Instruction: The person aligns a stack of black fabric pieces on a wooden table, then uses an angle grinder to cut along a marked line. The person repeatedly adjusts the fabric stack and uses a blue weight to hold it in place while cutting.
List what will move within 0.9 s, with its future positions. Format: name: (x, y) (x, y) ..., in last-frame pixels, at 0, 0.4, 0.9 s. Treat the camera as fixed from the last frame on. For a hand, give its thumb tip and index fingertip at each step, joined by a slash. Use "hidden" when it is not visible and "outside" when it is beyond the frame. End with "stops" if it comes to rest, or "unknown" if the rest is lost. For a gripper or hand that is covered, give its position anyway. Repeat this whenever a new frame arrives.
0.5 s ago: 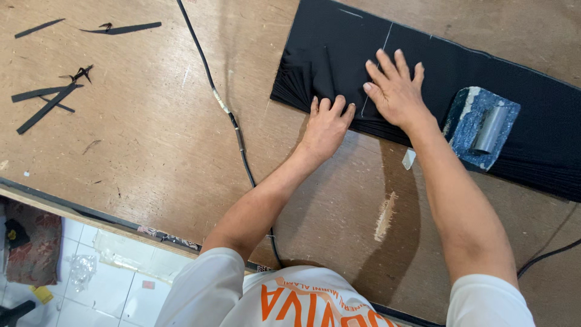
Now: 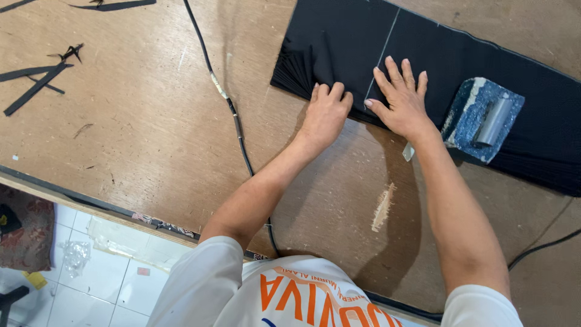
white tailor's chalk: (409, 153) (430, 138) (425, 141)
left hand: (341, 107)/(345, 97) (339, 109)/(337, 107) (378, 90)/(386, 57)
right hand: (364, 104)/(374, 71) (352, 106)/(370, 69) (350, 112)/(374, 79)

